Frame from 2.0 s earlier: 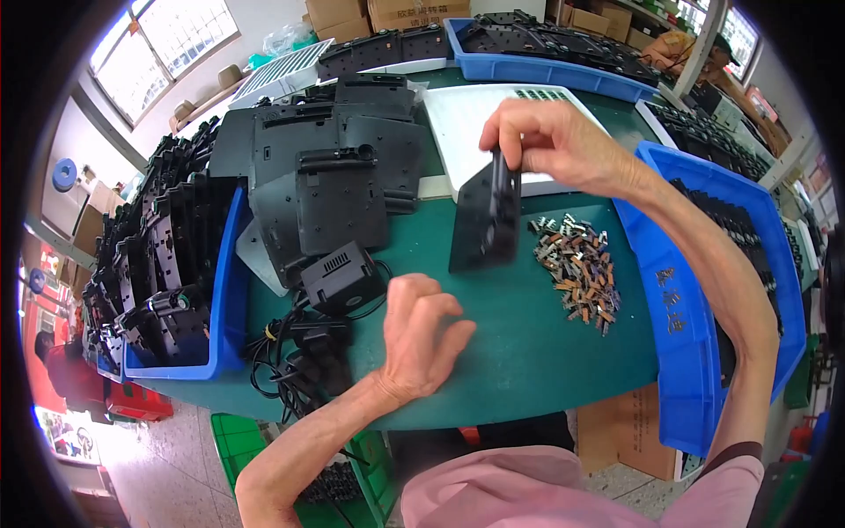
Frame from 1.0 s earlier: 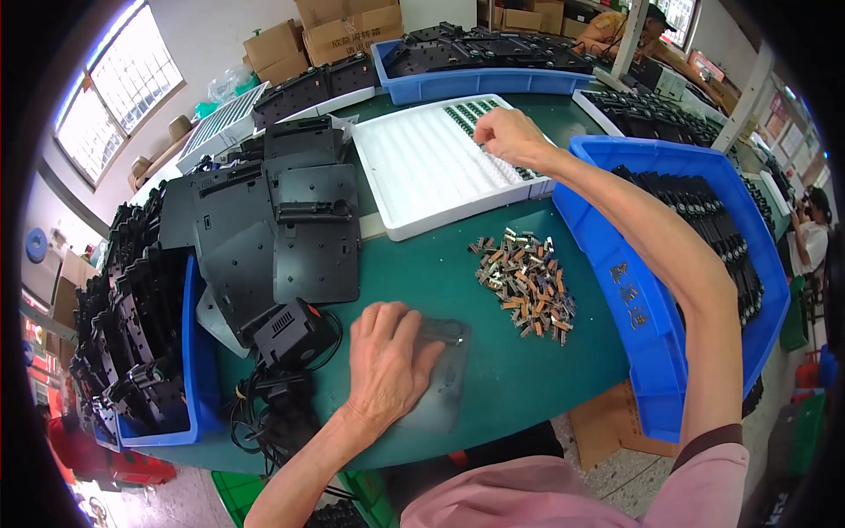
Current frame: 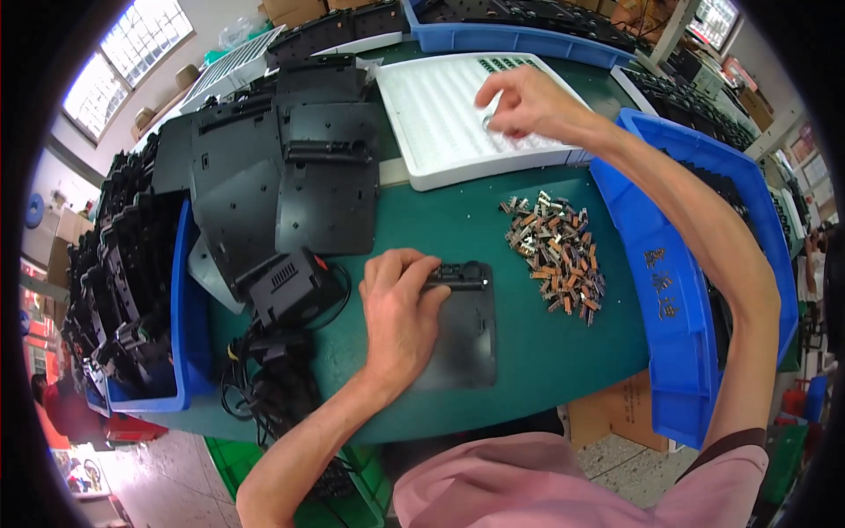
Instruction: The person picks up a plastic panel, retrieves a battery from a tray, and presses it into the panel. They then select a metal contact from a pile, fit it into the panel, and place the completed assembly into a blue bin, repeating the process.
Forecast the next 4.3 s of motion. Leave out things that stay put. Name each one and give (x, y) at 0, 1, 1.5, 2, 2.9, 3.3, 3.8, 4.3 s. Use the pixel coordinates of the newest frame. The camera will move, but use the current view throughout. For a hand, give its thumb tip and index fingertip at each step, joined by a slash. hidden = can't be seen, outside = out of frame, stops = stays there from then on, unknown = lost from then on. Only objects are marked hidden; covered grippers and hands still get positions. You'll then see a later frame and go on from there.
green-rimmed button battery: (488, 121) (462, 268) (466, 271) (465, 272) (463, 275) (462, 273) (460, 270) hidden
right hand: (491, 128)/(488, 122) (476, 273)/(459, 258) (476, 283)/(468, 259) (480, 273)/(470, 262) (481, 271)/(466, 263) (481, 273)/(475, 266) (528, 262)/(511, 254) (542, 273)/(539, 268)

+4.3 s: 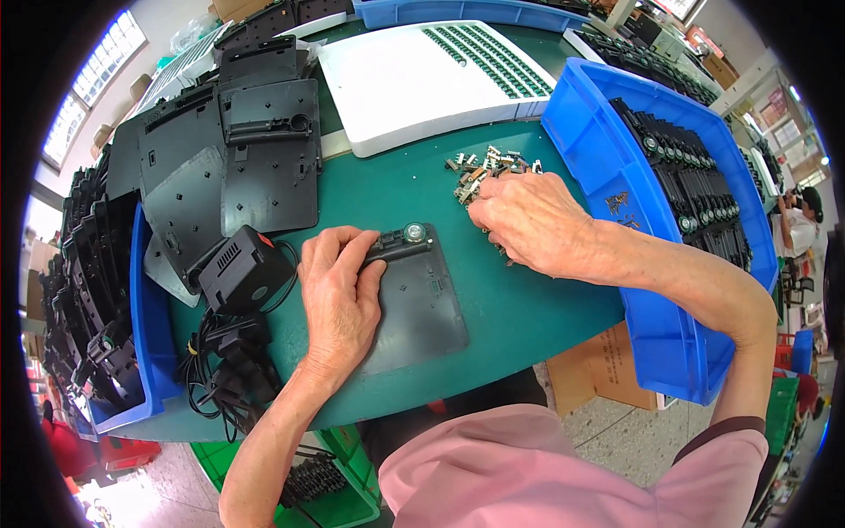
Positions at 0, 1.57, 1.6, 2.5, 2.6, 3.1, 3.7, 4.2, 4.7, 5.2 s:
black plastic panel: hidden (412, 297) (410, 299) (415, 298) (415, 299) (417, 296) (431, 304) (681, 187) (692, 287) (669, 298)
green-rimmed button battery: hidden (421, 229) (419, 229) (420, 230) (419, 230) (419, 228) (608, 182) (735, 169) (734, 290) (704, 301)
small copper-colored metal contact: hidden (446, 280) (444, 281) (445, 279) (445, 281) (446, 278) (461, 285) (712, 217) (706, 316) (677, 326)
right hand: (504, 229)/(501, 224) (457, 289)/(447, 280) (457, 289)/(449, 279) (452, 285)/(447, 273) (453, 288)/(449, 275) (446, 244)/(435, 219) (445, 251)/(430, 227) (729, 189)/(725, 152) (730, 298)/(734, 274) (699, 314)/(709, 290)

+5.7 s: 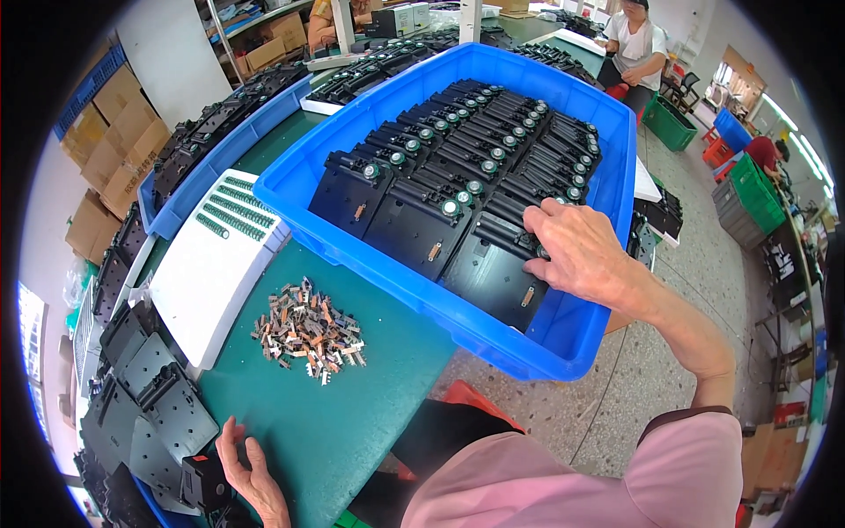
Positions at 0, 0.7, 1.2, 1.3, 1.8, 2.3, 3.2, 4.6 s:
black plastic panel: (178, 413) (178, 413) (178, 413) (178, 413) (178, 413) (178, 413) (178, 413) (299, 445)
left hand: (247, 438)/(231, 419) (250, 438)/(234, 421) (252, 437)/(236, 420) (253, 438)/(236, 421) (254, 438)/(237, 421) (255, 438)/(238, 420) (280, 428)/(257, 410) (280, 433)/(253, 410)
right hand: (537, 265)/(544, 233) (538, 261)/(548, 236) (536, 256)/(551, 227) (534, 257)/(550, 226) (529, 259)/(548, 228) (524, 254)/(548, 226) (190, 384)/(174, 360) (281, 404)/(260, 398)

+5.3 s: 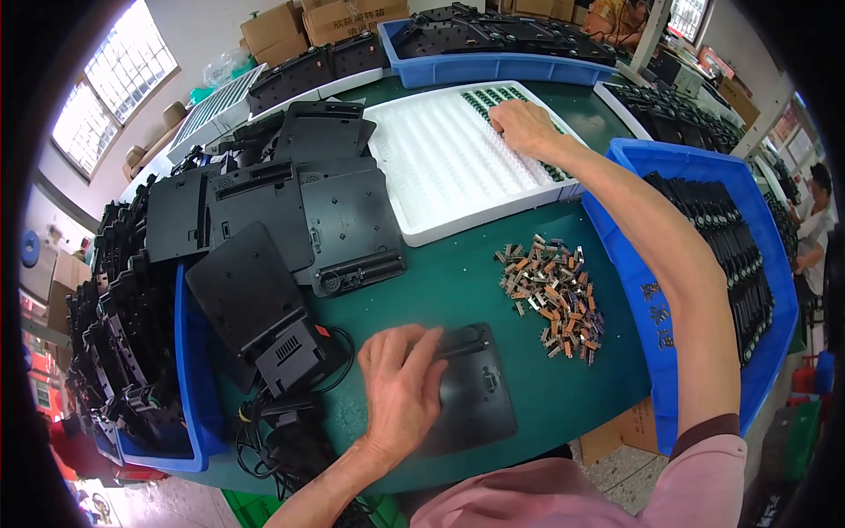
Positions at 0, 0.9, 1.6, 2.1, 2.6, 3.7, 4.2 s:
right hand: (508, 127)/(504, 126) (472, 330)/(465, 319) (483, 318)/(475, 309) (482, 328)/(474, 319) (479, 322)/(474, 316) (513, 306)/(515, 305) (513, 346)/(499, 347)

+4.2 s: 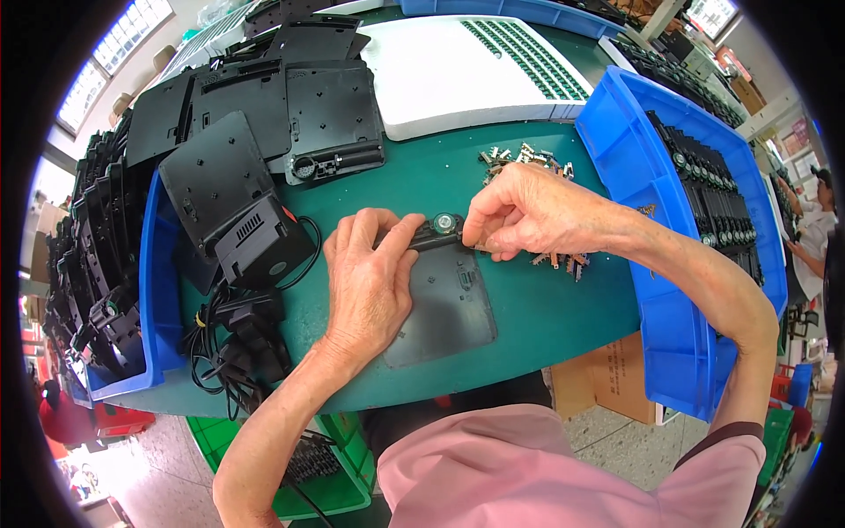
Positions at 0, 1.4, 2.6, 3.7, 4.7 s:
black plastic panel: hidden (432, 288) (722, 249) (690, 314) hidden
green-rimmed button battery: hidden (447, 222) (772, 231) hidden hidden
small copper-colored metal contact: (475, 247) (466, 276) (743, 274) (691, 351) hidden
right hand: (493, 246)/(477, 249) (487, 277)/(483, 261) (770, 246)/(771, 207) (710, 338)/(723, 329) (401, 171)/(389, 137)

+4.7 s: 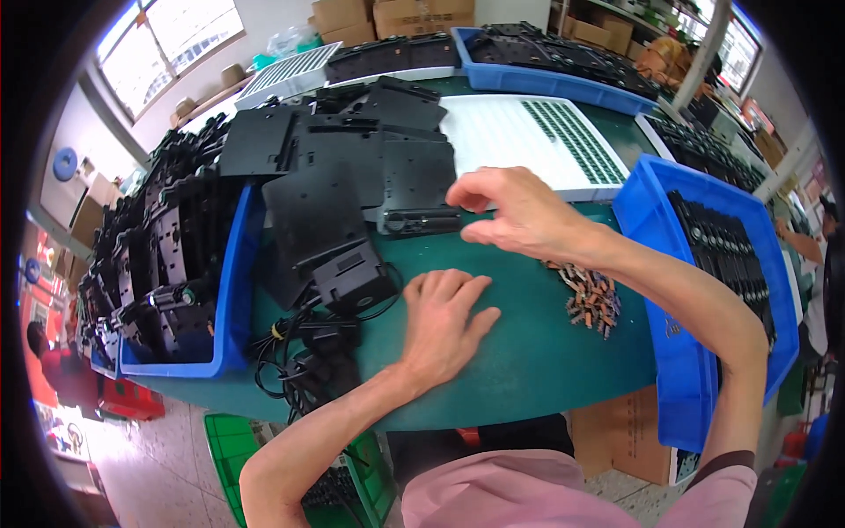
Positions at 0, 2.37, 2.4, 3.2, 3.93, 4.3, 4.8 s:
black plastic panel: (316, 215) (487, 334) stops
green-rimmed button battery: hidden hidden hidden hidden (506, 184) (497, 276) (501, 273)
left hand: (489, 313)/(484, 280) (460, 314)/(466, 286) (461, 314)/(467, 286) (459, 317)/(466, 287) (460, 311)/(466, 280) stops
right hand: (471, 240)/(463, 210) (551, 142)/(545, 141) (551, 133)/(544, 132) (550, 135)/(546, 135) (512, 186)/(501, 183) (500, 281)/(496, 270) (507, 277)/(506, 263)

